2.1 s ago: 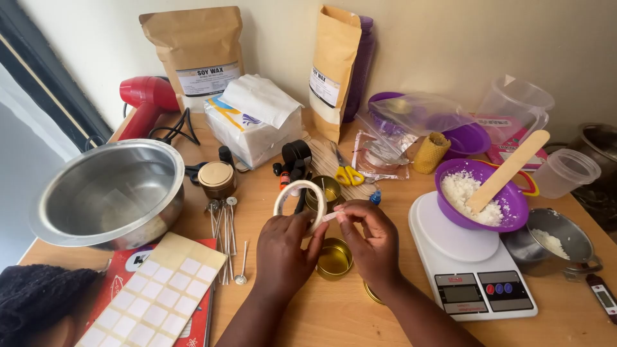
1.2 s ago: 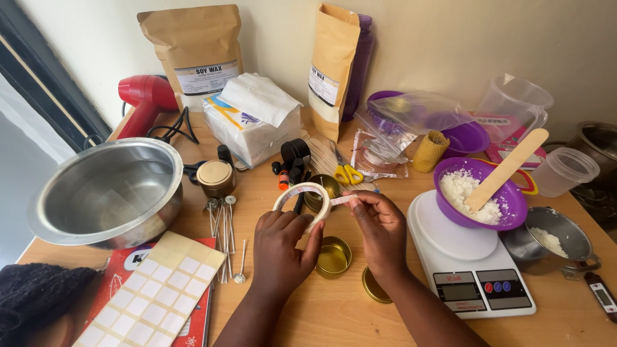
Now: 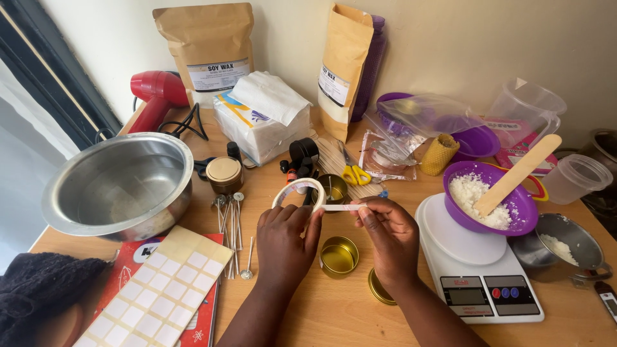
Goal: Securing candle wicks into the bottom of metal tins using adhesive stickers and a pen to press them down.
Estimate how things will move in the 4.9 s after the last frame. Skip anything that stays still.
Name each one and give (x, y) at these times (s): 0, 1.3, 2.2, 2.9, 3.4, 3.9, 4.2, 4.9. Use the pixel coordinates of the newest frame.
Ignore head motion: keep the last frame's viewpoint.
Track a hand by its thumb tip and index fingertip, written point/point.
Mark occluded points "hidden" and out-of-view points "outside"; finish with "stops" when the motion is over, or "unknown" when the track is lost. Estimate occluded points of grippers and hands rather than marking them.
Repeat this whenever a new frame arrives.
white tape roll: (299, 202) (286, 200) (296, 203) (309, 196) (308, 192) (301, 192) (308, 200) (311, 206)
left hand: (319, 211)/(313, 223) (313, 215)/(310, 209) (324, 222)/(320, 215) (326, 221)/(329, 216) (327, 220)/(326, 212) (324, 219)/(320, 209) (324, 224)/(326, 207) (326, 226)/(327, 211)
right hand: (364, 211)/(360, 207) (363, 201)/(355, 207) (328, 230)/(333, 215) (336, 220)/(337, 213) stops

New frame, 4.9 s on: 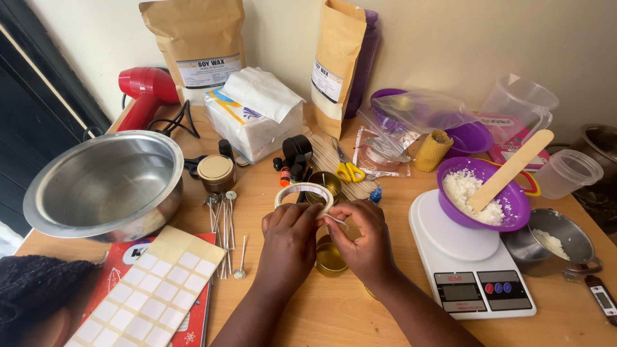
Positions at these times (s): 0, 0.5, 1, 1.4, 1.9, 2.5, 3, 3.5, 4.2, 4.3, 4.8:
white tape roll: (304, 202) (306, 206) (306, 197) (296, 197) (285, 191) (305, 200) (310, 207) (314, 208) (314, 212) (316, 214) (315, 239)
left hand: (319, 223)/(320, 208) (318, 222)/(324, 213) (321, 222)/(319, 215) (315, 214)/(310, 211) (310, 211)/(304, 204) (319, 220)/(317, 208) (318, 221)/(321, 215) (321, 223)/(320, 217) (322, 225)/(323, 223) (322, 225)/(323, 227) (321, 225)/(323, 237)
right hand: (328, 218)/(330, 212) (331, 223)/(331, 224) (338, 214)/(336, 213) (331, 219)/(330, 217) (325, 220)/(331, 207) (330, 220)/(342, 221) (329, 222)/(340, 226) (330, 223)/(340, 228) (328, 228)/(337, 233) (330, 230)/(337, 237) (329, 242)/(336, 250)

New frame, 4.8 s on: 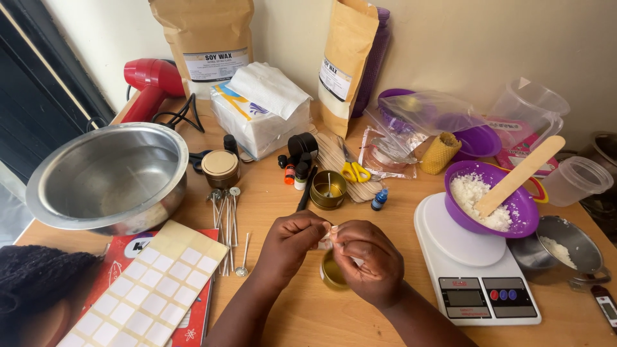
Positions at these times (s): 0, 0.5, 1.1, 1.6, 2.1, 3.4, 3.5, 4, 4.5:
white tape roll: (320, 239) (321, 228) (261, 193) stops
strip of white tape: (334, 234) (315, 269) (338, 226) (336, 219) (318, 210) (345, 282) stops
left hand: (327, 225)/(329, 237) (314, 210)/(316, 221) (281, 195)/(276, 185) (321, 214)/(319, 213) (294, 206)/(299, 211) (320, 283)/(316, 294) (319, 283)/(314, 293) (321, 283)/(317, 297) (322, 285)/(318, 298)
right hand: (335, 243)/(343, 252) (327, 299)/(331, 296) (341, 232)/(341, 224) (343, 220)/(339, 214) (337, 220)/(322, 207) (369, 270)/(367, 266) (369, 272)/(367, 267) (371, 274)/(373, 262) (371, 273)/(379, 253)

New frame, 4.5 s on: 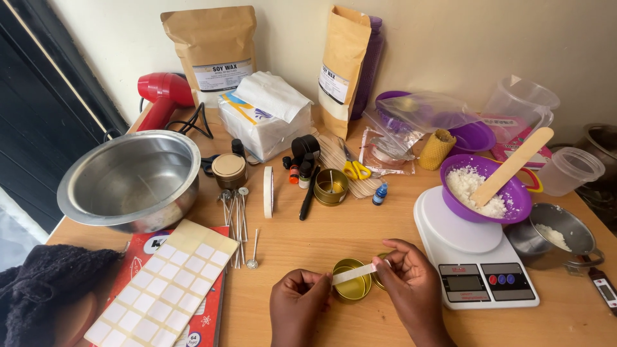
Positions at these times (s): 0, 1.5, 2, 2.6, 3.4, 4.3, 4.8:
left hand: (329, 274)/(326, 286) (329, 277)/(325, 289) (329, 275)/(322, 286) (330, 277)/(332, 282) (323, 271)/(325, 275) (327, 264)/(328, 274) (320, 285)/(324, 257)
right hand: (375, 261)/(381, 243) (374, 262)/(380, 246) (371, 263)/(376, 249) (370, 264)/(370, 262) (383, 266)/(378, 257) (367, 270)/(363, 270) (377, 270)/(365, 261)

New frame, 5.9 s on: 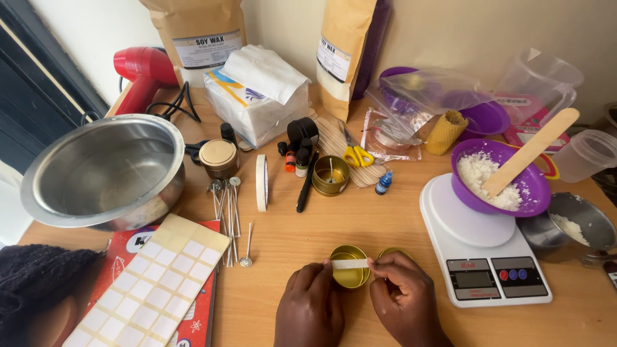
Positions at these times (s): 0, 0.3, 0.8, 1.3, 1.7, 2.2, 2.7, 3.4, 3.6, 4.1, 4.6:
black pen: (308, 184) (308, 184) (308, 184) (308, 184) (308, 184) (308, 184) (304, 194) (290, 193) (281, 199) (292, 198) (292, 198)
left hand: (325, 289)/(330, 259) (327, 290)/(311, 249) (333, 291)/(313, 251) (332, 290)/(312, 251) (351, 295)/(337, 252) (317, 223)/(306, 207) (297, 222)/(297, 231) (284, 218)/(284, 212) (304, 219)/(305, 214) (325, 227)/(329, 224) (327, 232)/(332, 231)
right hand: (374, 269)/(371, 279) (401, 269)/(388, 255) (377, 274)/(376, 252) (393, 270)/(380, 251) (395, 267)/(381, 256) (403, 263)/(388, 255) (401, 265)/(385, 257) (401, 265)/(386, 257) (399, 265)/(384, 258) (369, 161)/(368, 165) (345, 157)/(360, 153)

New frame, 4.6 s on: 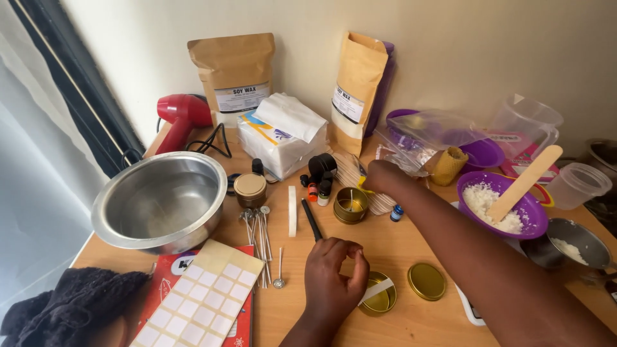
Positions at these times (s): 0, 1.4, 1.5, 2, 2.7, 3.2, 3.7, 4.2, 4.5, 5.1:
strip of white tape: (377, 289) (377, 289) (377, 289) (377, 289) (392, 288) (393, 290) (394, 287) (407, 284) (408, 284) (387, 292)
empty gold metal tin: (377, 294) hidden hidden (385, 289) (397, 289) (392, 294) (382, 286) (384, 301) (387, 301) (381, 297)
yellow-handled scissors: (363, 176) (387, 279) (388, 278) (449, 283) (451, 287) (440, 279) (442, 273) (439, 273) (439, 273) (433, 272)
left hand: (357, 252)/(362, 252) (405, 277)/(398, 279) (405, 272)/(395, 281) (406, 312)/(399, 271) (411, 307)/(424, 276) (399, 308)/(420, 280) (412, 298)/(397, 285) (403, 283)/(394, 287) (408, 281)/(395, 290) (368, 289)/(369, 279)
right hand: (361, 189)/(374, 185) (392, 311)/(404, 267) (391, 313)/(402, 265) (432, 299)/(425, 288) (417, 299)/(427, 285) (413, 299)/(426, 281) (417, 291)/(428, 275) (414, 286)/(428, 271) stops

